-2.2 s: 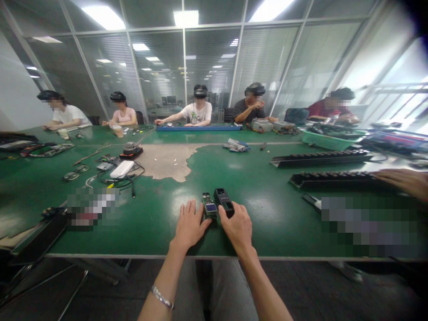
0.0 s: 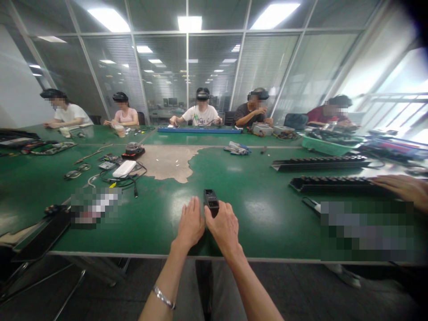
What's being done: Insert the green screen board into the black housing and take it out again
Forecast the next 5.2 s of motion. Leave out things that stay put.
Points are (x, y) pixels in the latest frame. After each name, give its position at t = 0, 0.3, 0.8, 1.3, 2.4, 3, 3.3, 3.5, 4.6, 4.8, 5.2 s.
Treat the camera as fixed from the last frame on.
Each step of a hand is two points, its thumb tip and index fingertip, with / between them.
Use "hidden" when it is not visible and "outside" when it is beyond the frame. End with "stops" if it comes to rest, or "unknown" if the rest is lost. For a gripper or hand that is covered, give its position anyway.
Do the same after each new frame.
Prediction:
black plastic housing: (211, 202) (211, 203) (212, 207) (212, 206) (228, 209) (230, 208) (224, 201) (215, 200) (213, 208) stops
left hand: (201, 216)/(198, 199) (205, 215)/(203, 203) (204, 217)/(205, 206) (205, 218)/(205, 205) (213, 222)/(208, 207) (213, 224)/(205, 208) (212, 225)/(205, 208) (214, 227)/(203, 205) (209, 227)/(199, 198) (209, 227)/(200, 199) (212, 229)/(201, 202)
right hand: (210, 207)/(216, 207) (209, 207)/(216, 209) (208, 213)/(217, 207) (209, 210)/(215, 208) (226, 216)/(236, 206) (228, 214)/(233, 211) (223, 206)/(227, 203) (213, 202)/(219, 202) (210, 216)/(221, 208) (210, 215)/(223, 205) (211, 210)/(216, 209)

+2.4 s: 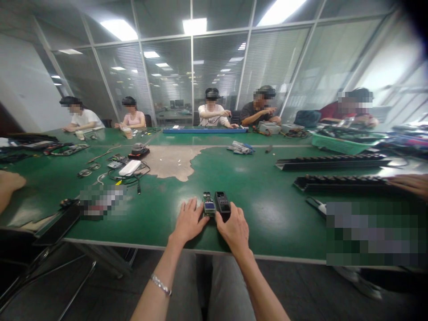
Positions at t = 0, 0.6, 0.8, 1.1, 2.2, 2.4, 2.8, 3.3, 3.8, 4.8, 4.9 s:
black plastic housing: (223, 205) (224, 204) (218, 197) (210, 196) (208, 204) (208, 204) (208, 201) (224, 198) (225, 204) (213, 195) (211, 197)
left hand: (208, 217)/(205, 203) (207, 219)/(202, 204) (207, 220)/(202, 204) (209, 222)/(200, 201) (204, 222)/(196, 195) (204, 222)/(196, 195) (207, 224)/(198, 199) (212, 221)/(201, 201) (210, 219)/(203, 202) (210, 220)/(200, 200) (209, 221)/(200, 200)
right hand: (221, 212)/(231, 202) (222, 209)/(228, 207) (216, 201)/(222, 199) (207, 198)/(213, 198) (204, 211)/(216, 204) (205, 210)/(219, 202) (205, 205)/(211, 205) (223, 203)/(230, 200) (223, 210)/(230, 207) (211, 199)/(217, 198) (209, 200)/(215, 199)

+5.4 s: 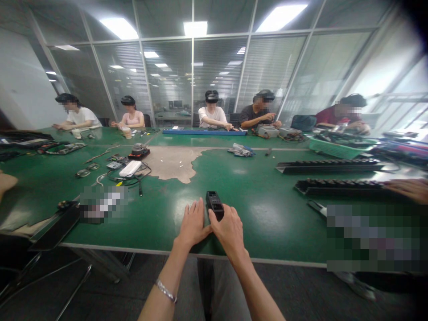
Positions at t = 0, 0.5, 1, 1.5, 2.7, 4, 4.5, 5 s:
black plastic housing: (215, 204) (216, 210) (215, 209) (224, 197) (230, 207) (214, 201) (213, 204) (213, 208)
right hand: (213, 210)/(219, 208) (213, 217)/(225, 207) (212, 214)/(218, 210) (222, 204)/(229, 199) (228, 214)/(239, 208) (212, 202)/(221, 200) (210, 208)/(219, 205) (212, 214)/(220, 210)

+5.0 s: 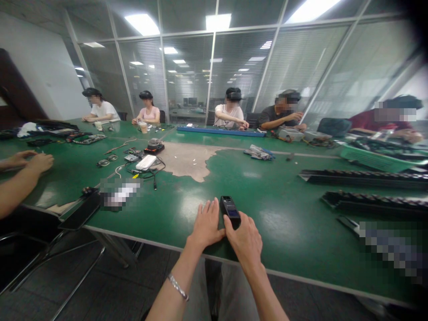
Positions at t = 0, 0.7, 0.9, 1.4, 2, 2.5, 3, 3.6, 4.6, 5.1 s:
black plastic housing: (230, 211) (230, 210) (231, 209) (248, 203) (249, 212) (249, 213) (249, 213) (240, 203) (232, 206) (231, 212)
left hand: (227, 229)/(217, 201) (229, 229)/(218, 201) (229, 230)/(218, 201) (236, 231)/(219, 202) (234, 228)/(219, 202) (234, 226)/(220, 202) (233, 225)/(219, 202) (233, 231)/(219, 201) (230, 230)/(217, 198) (226, 229)/(217, 198)
right hand: (229, 217)/(237, 214) (227, 214)/(236, 211) (228, 212)/(236, 211) (246, 208)/(254, 205) (247, 216)/(255, 214) (246, 219)/(259, 215) (247, 219)/(255, 217) (239, 206)/(244, 208) (228, 209)/(236, 211) (228, 219)/(239, 214)

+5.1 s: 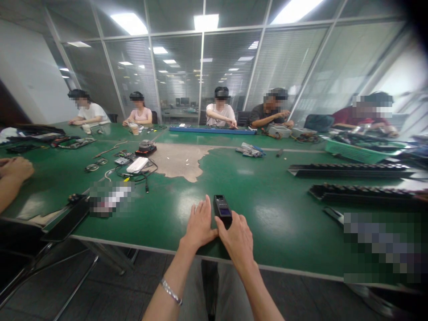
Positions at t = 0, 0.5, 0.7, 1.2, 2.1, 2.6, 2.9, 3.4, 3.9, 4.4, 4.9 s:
black plastic housing: (223, 210) (223, 210) (223, 209) (238, 199) (243, 211) (243, 212) (242, 211) (226, 203) (223, 206) stops
left hand: (218, 228)/(208, 197) (218, 226)/(211, 202) (219, 226)/(211, 203) (228, 229)/(215, 207) (226, 224)/(214, 205) (226, 225)/(214, 206) (224, 226)/(214, 207) (225, 229)/(210, 201) (221, 228)/(209, 199) (216, 227)/(208, 198) (217, 227)/(211, 202)
right hand: (220, 218)/(231, 213) (219, 215)/(230, 210) (219, 214)/(227, 212) (236, 205)/(243, 202) (238, 217)/(254, 210) (239, 217)/(248, 213) (239, 215)/(246, 213) (223, 205)/(229, 205) (220, 210)/(226, 210) (219, 217)/(229, 210) (218, 214)/(229, 210)

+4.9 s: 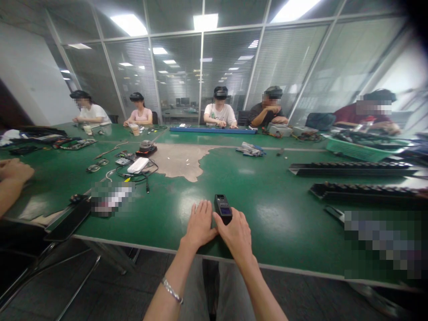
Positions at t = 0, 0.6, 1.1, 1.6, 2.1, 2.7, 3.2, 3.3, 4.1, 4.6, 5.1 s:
black plastic housing: (223, 209) (234, 198) (242, 210) (245, 211) (245, 212) (248, 210) (230, 201) (229, 201) (222, 210) stops
left hand: (217, 226)/(211, 202) (228, 229)/(213, 206) (226, 224)/(213, 205) (225, 224)/(213, 204) (225, 225)/(217, 208) (225, 225)/(217, 207) (224, 225)/(215, 207) (224, 225)/(216, 207) (217, 227)/(211, 201) stops
right hand: (218, 214)/(229, 209) (230, 204)/(238, 201) (239, 213)/(247, 212) (239, 217)/(256, 210) (242, 219)/(250, 213) (246, 215)/(251, 213) (227, 204)/(232, 204) (225, 203)/(231, 205) (218, 217)/(229, 210) (221, 216)/(234, 208) (220, 211)/(227, 211)

